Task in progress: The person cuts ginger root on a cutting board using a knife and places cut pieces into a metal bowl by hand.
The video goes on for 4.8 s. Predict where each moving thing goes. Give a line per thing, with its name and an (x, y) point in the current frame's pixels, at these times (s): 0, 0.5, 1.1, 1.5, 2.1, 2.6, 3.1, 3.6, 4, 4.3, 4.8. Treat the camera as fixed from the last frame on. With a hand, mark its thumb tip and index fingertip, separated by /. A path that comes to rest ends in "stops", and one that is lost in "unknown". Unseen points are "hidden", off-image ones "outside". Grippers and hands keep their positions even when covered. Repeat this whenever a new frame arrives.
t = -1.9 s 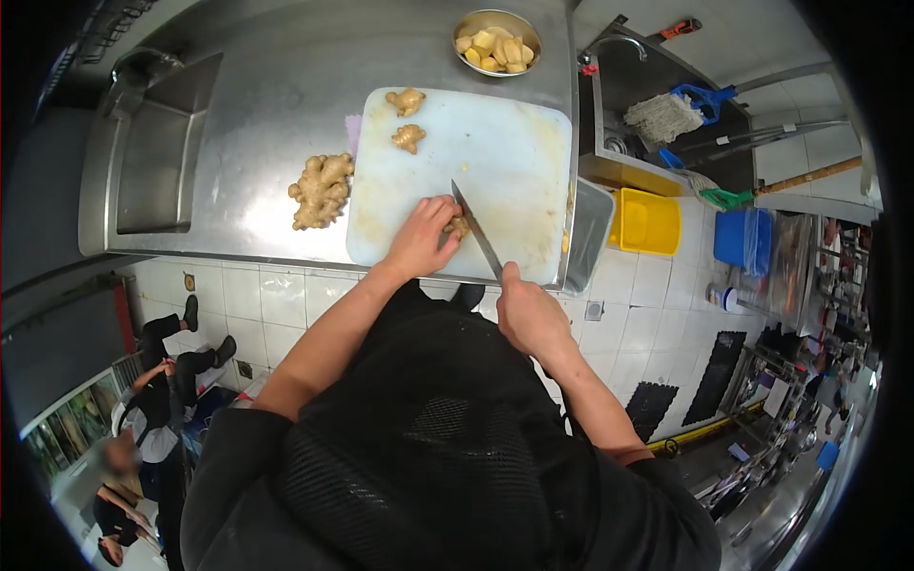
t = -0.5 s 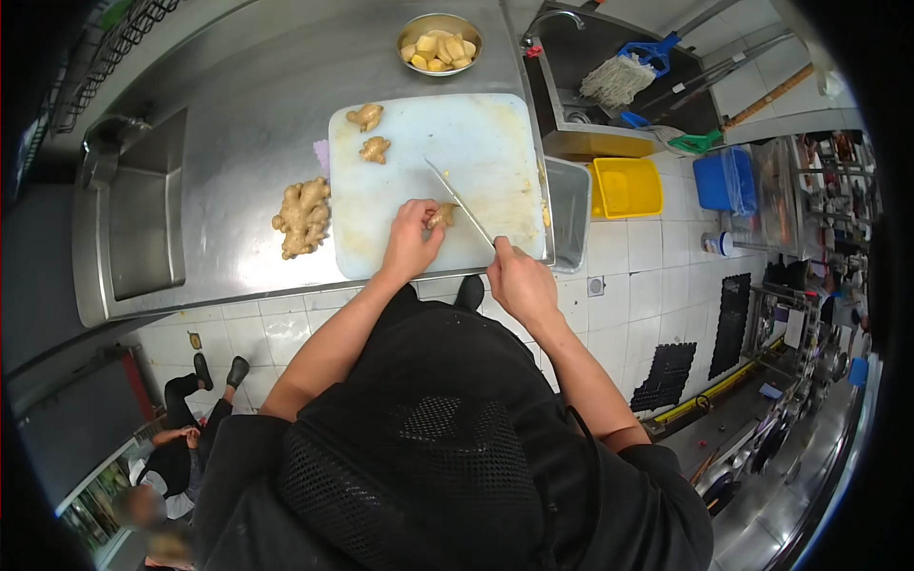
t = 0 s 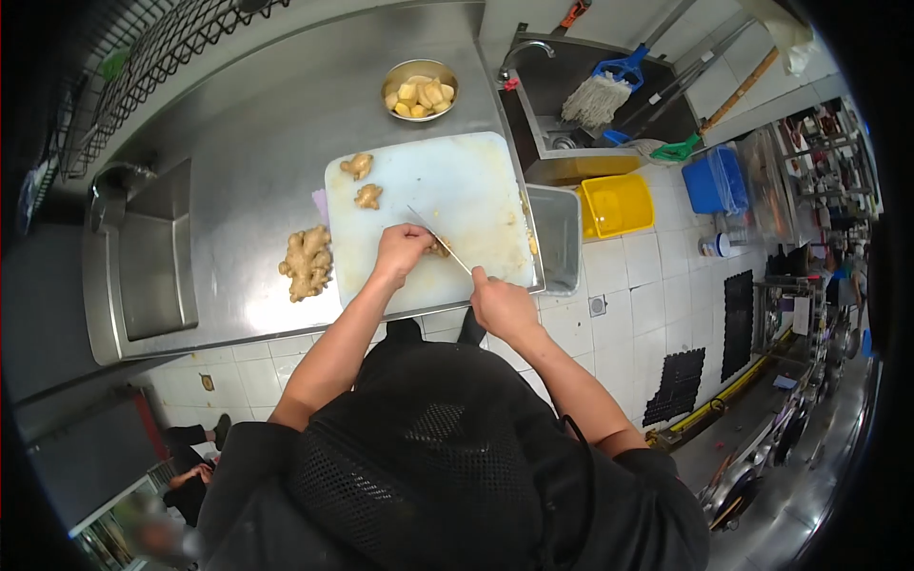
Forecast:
large kitchen knife: (456, 258) (451, 238) (451, 253) (444, 247) (444, 248) (447, 247) (462, 260) (461, 279) (455, 273) (448, 253) (459, 279)
small ginger piece: (436, 246) (440, 249) (434, 251) (431, 253) (432, 258) (433, 258) (439, 260) (441, 262) (440, 264) stops
left hand: (430, 235)/(429, 233) (434, 232)/(436, 230) (423, 240)/(421, 243) (423, 241)/(420, 250) (424, 244)/(422, 253) (425, 244)/(426, 242) (435, 256)/(432, 243) (439, 256)/(435, 247) (435, 257)/(433, 248) stops
right hand: (477, 289)/(483, 278) (474, 263)/(474, 255) (468, 279)/(474, 273) (459, 274)/(462, 262) (455, 274)/(461, 265) (449, 264)/(453, 258) (480, 286)/(486, 283) (479, 314)/(487, 310) (474, 307)/(480, 301) (461, 278)/(464, 268) (482, 312)/(489, 306)

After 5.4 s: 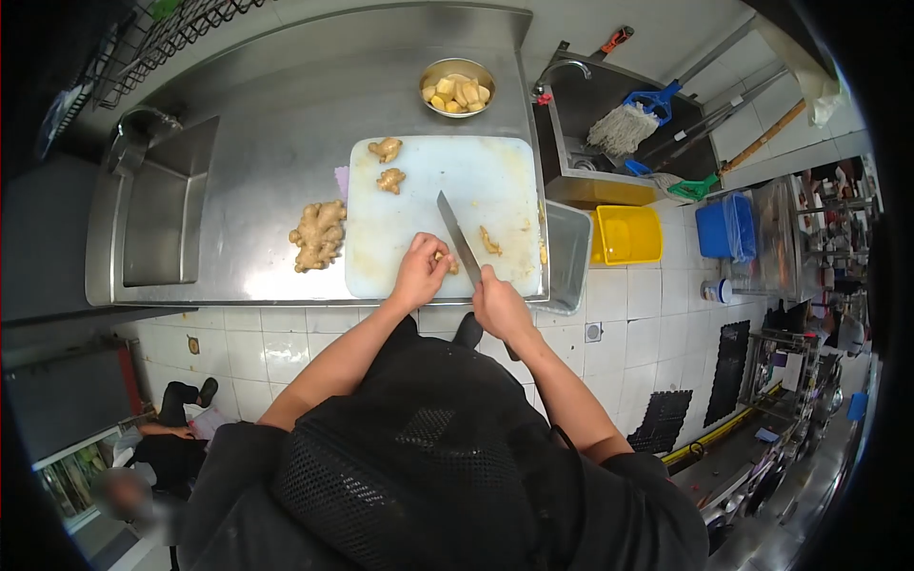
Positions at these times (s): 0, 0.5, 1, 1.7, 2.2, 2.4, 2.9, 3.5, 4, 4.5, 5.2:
large kitchen knife: (467, 258) (458, 249) (478, 276) (548, 263) (518, 263) (511, 242) (519, 215) (517, 225) (502, 232) (490, 194) (491, 201)
small ginger piece: (447, 263) (448, 260) (448, 263) (450, 268) (465, 272) (444, 254) (453, 256) (461, 255) (455, 259) stops
left hand: (449, 254)/(445, 252) (449, 254)/(443, 252) (453, 255)/(440, 258) (443, 280)/(442, 268) (468, 276)/(458, 263) (445, 270)/(447, 252) (451, 270)/(451, 254) (458, 265)/(458, 247) (453, 274)/(446, 261) (449, 280)/(440, 256) (453, 282)/(441, 260)
right hand: (477, 286)/(485, 279) (468, 272)/(474, 264) (492, 305)/(498, 298) (547, 278)/(551, 273) (525, 285)/(529, 279) (519, 266)/(522, 259) (533, 250)/(535, 238) (523, 247)/(533, 248) (512, 261)/(512, 245) (509, 230)/(511, 217) (500, 234)/(505, 228)

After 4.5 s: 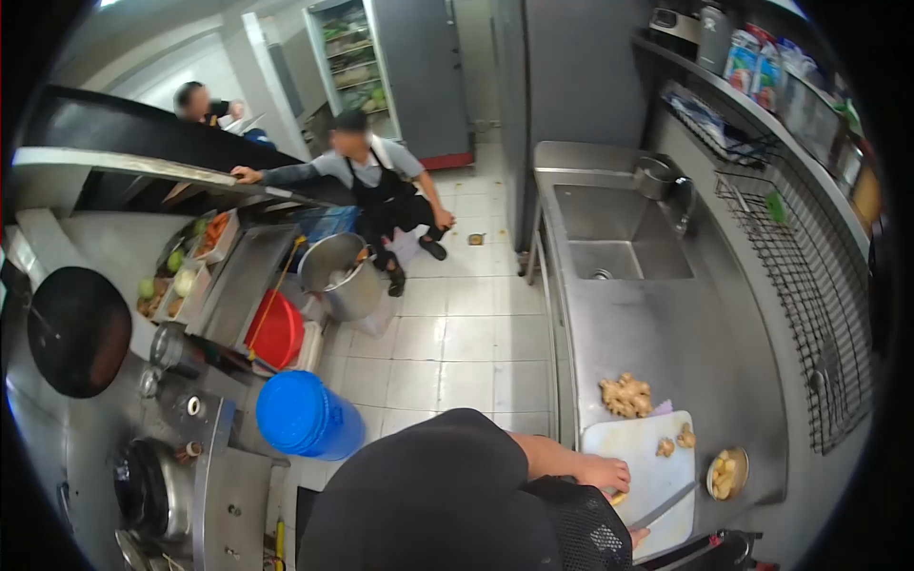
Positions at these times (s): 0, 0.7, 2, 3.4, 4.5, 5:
large kitchen knife: (650, 517) (650, 518) (635, 523) (596, 523) stops
right hand: (622, 536)/(630, 535) (626, 529)/(628, 532) (592, 540)/(602, 540) (563, 540)/(583, 536) (585, 541)/(586, 530) (569, 545)/(587, 537)

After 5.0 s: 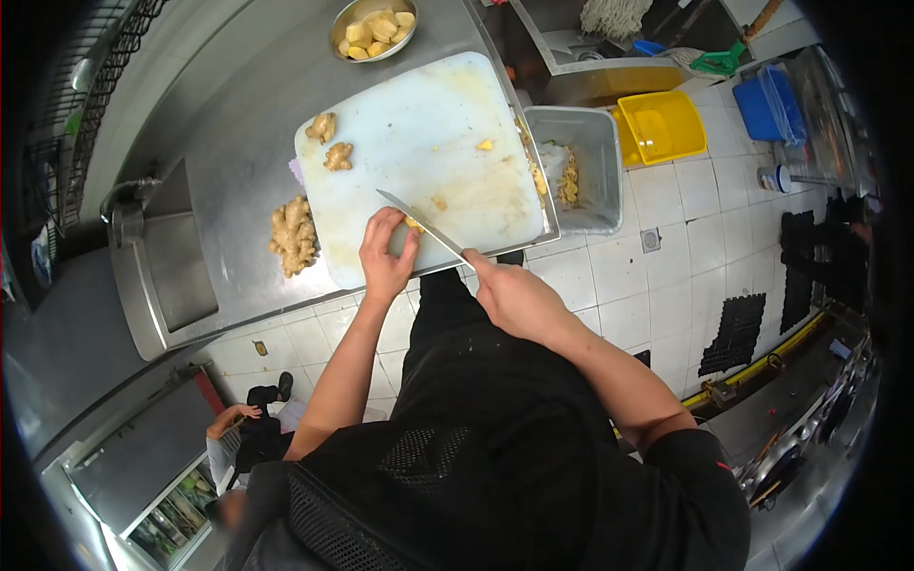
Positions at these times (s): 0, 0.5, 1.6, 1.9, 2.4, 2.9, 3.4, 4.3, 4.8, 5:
large kitchen knife: (446, 243) (444, 225) (442, 239) (446, 226) (491, 209) (454, 231) (459, 251) (468, 221) (455, 248) (450, 244)
small ginger piece: (413, 223) (416, 219) (422, 218) (425, 219) (421, 223) (437, 222) stops
left hand: (412, 227)/(403, 211) (412, 227)/(404, 212) (422, 224)/(414, 213) (422, 223)/(417, 210) (417, 231)/(411, 220) (427, 225)/(424, 213) (427, 236)/(423, 218) (431, 224)/(426, 211) (435, 235)/(425, 221) (432, 237)/(426, 220)
right hand: (485, 284)/(472, 251) (467, 242)/(449, 232) (475, 287)/(472, 248) (474, 250)/(458, 222) (506, 248)/(498, 221) (483, 268)/(474, 239) (498, 302)/(491, 257) (490, 240)/(480, 234) (493, 291)/(488, 251) (491, 287)/(485, 248)

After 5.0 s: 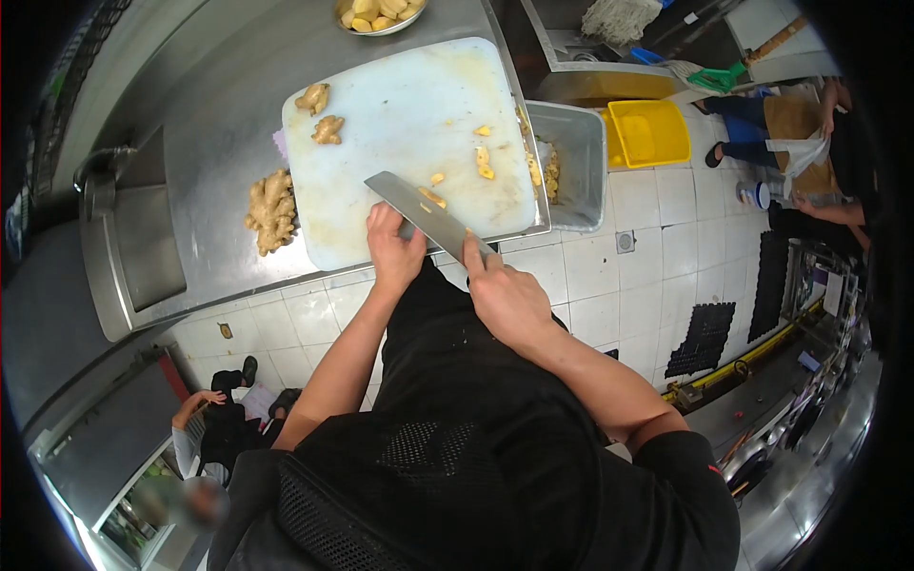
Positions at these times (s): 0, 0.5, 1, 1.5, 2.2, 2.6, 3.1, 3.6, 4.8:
large kitchen knife: (441, 228) (430, 210) (445, 202) (435, 185) (440, 204) (443, 198) (439, 206) (422, 188) (501, 182)
left hand: (421, 220)/(416, 202) (421, 213)/(416, 196) (427, 208)/(422, 191) (427, 210)/(420, 192) (437, 215)/(420, 196) (430, 218)/(415, 195) (434, 219)/(421, 195) (432, 220)/(416, 200) (343, 137)/(337, 120)
right hand: (480, 275)/(477, 234) (465, 248)/(462, 215) (476, 228)/(479, 232) (461, 204)/(470, 215) (478, 235)/(482, 233) (473, 222)/(482, 227) (472, 244)/(481, 248) (451, 219)/(457, 221) (509, 207)/(516, 216)

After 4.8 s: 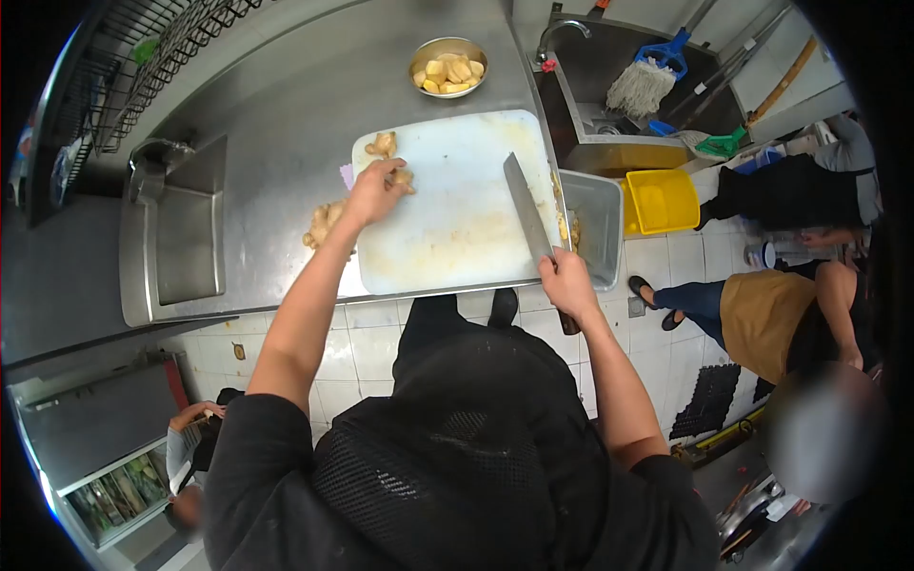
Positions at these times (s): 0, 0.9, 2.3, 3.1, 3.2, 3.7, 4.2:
large kitchen knife: (536, 234) (492, 255) (486, 253) (476, 239) (472, 233) (485, 251) (488, 248)
small knobby ginger piece: (400, 180) (469, 242) (466, 248) stops
left hand: (407, 181)/(402, 166) (460, 238)/(462, 228) (462, 241)/(462, 237) stops
right hand: (542, 255)/(546, 264) (514, 293)/(522, 285) (511, 287)/(516, 279) (496, 271)/(498, 260) (492, 264)/(494, 253) (503, 286)/(509, 277) (513, 281)/(518, 272)

